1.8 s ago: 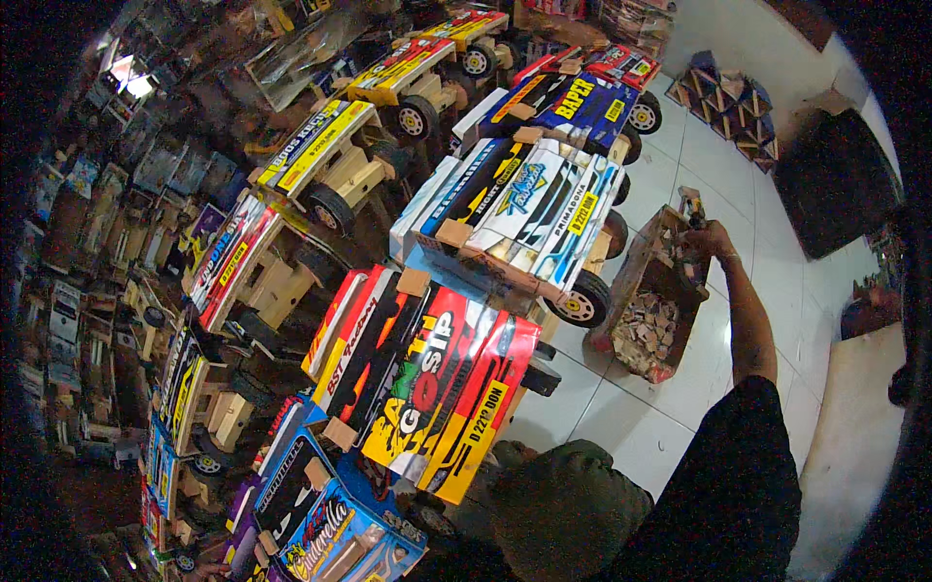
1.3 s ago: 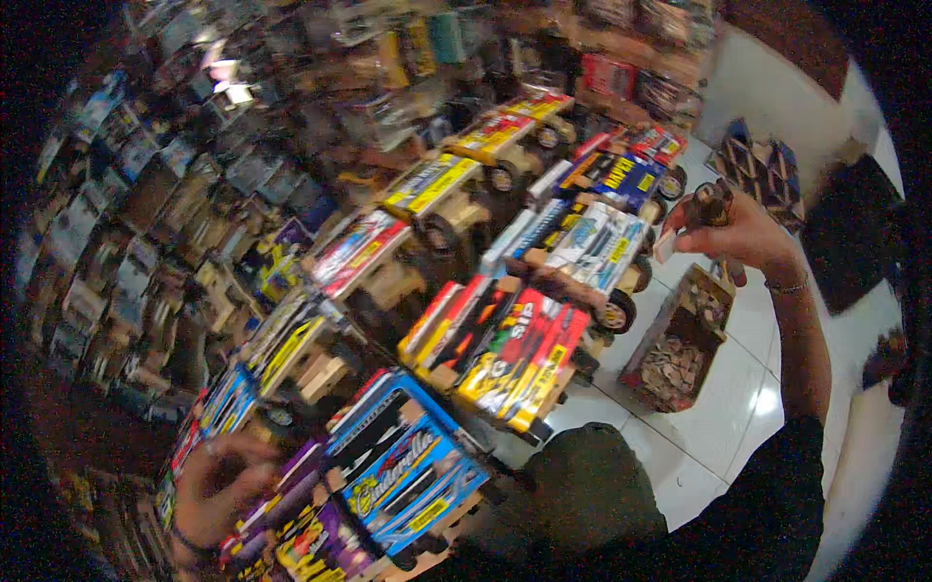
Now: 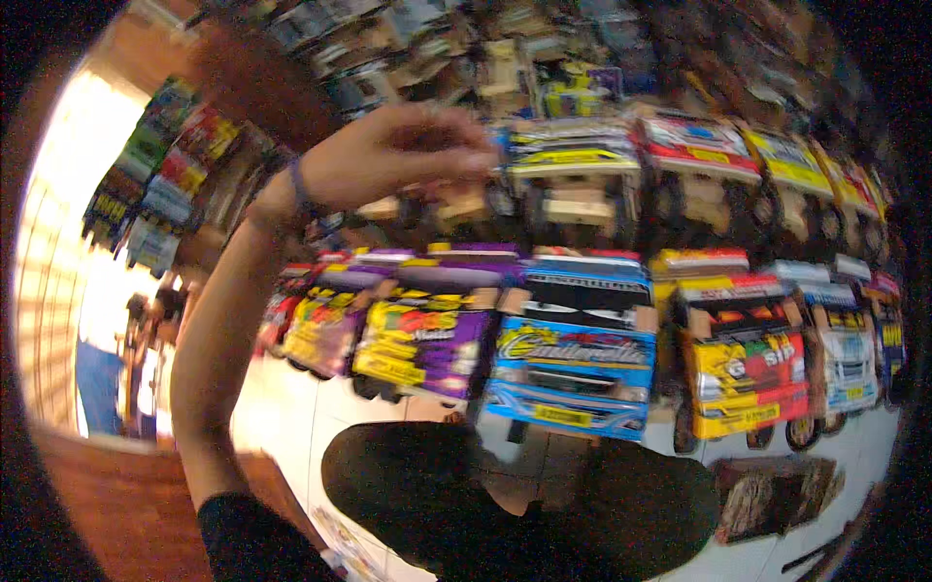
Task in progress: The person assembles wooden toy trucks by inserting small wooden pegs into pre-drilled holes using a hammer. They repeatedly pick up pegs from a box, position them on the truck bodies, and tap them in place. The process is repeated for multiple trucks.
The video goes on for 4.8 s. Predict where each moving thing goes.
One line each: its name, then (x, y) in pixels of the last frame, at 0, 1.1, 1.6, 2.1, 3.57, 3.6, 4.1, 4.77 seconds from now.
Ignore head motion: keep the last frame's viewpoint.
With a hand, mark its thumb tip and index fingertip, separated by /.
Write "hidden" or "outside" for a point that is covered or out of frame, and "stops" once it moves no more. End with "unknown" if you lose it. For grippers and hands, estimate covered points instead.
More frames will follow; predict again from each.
wooden-handled hammer: hidden (693, 306) (604, 318) (534, 327) (379, 320) (377, 317) (365, 335) outside
small square wooden peg: hidden (290, 301) (303, 307) (306, 305) (311, 302) (311, 303) (308, 301) hidden
left hand: (479, 172)/(494, 165) (297, 292)/(312, 281) (307, 300)/(318, 300) (311, 297)/(318, 299) (315, 295)/(323, 296) (316, 295)/(323, 296) (314, 293)/(320, 295) (302, 302)/(314, 299)
right hand: (851, 433)/(853, 429) (648, 297)/(687, 224) (742, 493)/(789, 460) (486, 427)/(544, 379) (392, 407)/(366, 344) stops

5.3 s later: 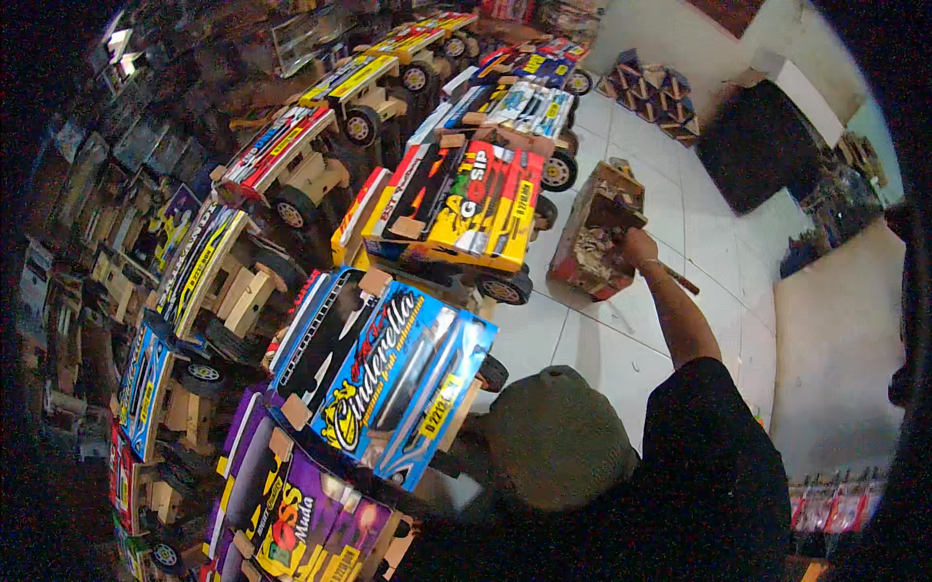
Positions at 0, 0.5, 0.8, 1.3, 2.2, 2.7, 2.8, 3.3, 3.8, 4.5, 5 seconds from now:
wooden-handled hammer: (655, 259) (659, 234) (693, 210) (362, 327) (162, 342) (126, 344) (113, 363) (104, 392) (97, 403) (90, 387) (109, 399)
small square wooden peg: hidden (632, 231) (639, 198) (300, 555) (127, 391) (126, 393) (127, 394) (129, 391) (131, 388) (130, 390) (137, 384)
left hand: outside outside/(162, 575) (231, 558)/(205, 518) (303, 579)/(263, 500) (119, 398)/(127, 381) (120, 399)/(129, 382) (121, 400)/(129, 382) (124, 399)/(131, 385) (123, 397)/(131, 380) stops
right hand: (617, 242)/(625, 241) (632, 230)/(644, 233) (651, 196)/(656, 202) (379, 442)/(318, 354) (542, 197)/(526, 178) (155, 378)/(159, 350) (133, 383)/(132, 358) (130, 384)/(106, 374) (121, 400)/(94, 390) (117, 389)/(92, 373) (130, 395)/(106, 385)

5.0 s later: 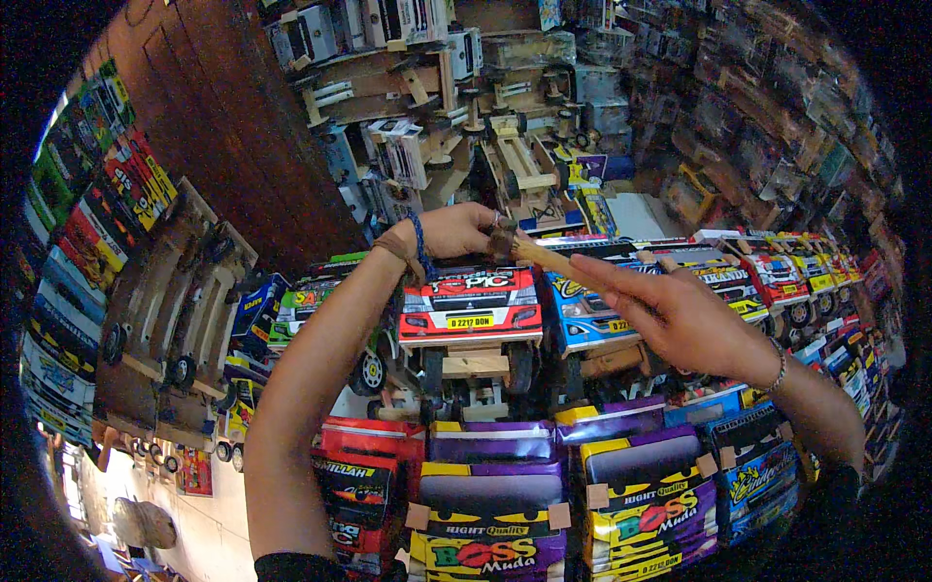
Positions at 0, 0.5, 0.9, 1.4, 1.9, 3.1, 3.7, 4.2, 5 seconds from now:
wooden-handled hammer: (571, 269) (573, 246) (613, 206) hidden (764, 555) (843, 522) (879, 446) (831, 373) (679, 246)
small square wooden peg: hidden hidden hidden hidden hidden (842, 487) (845, 454) (411, 255) (413, 269)
left hand: (505, 260)/(522, 249) (506, 265)/(530, 252) (520, 261)/(528, 254) (449, 230)/(465, 226) (469, 215)/(453, 219) (623, 199)/(619, 182) (842, 474)/(850, 416) (409, 241)/(418, 239) (405, 263)/(412, 261)
right hand: (617, 306)/(584, 260) (621, 303)/(589, 266) (654, 264)/(638, 203) unknown

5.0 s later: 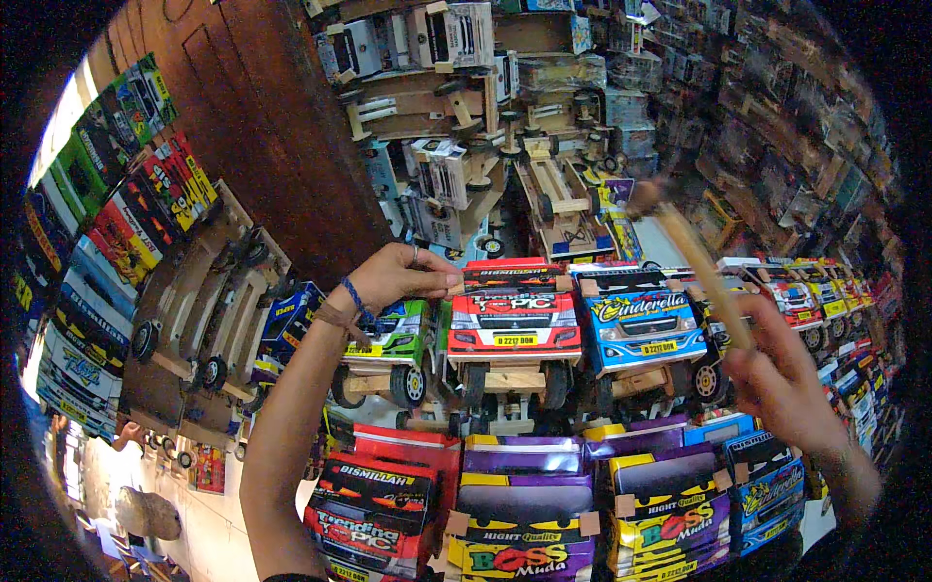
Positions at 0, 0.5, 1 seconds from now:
wooden-handled hammer: (706, 276) (558, 294) (556, 286)
right hand: (736, 354)/(723, 316) (595, 336)/(576, 283) (605, 330)/(582, 279)

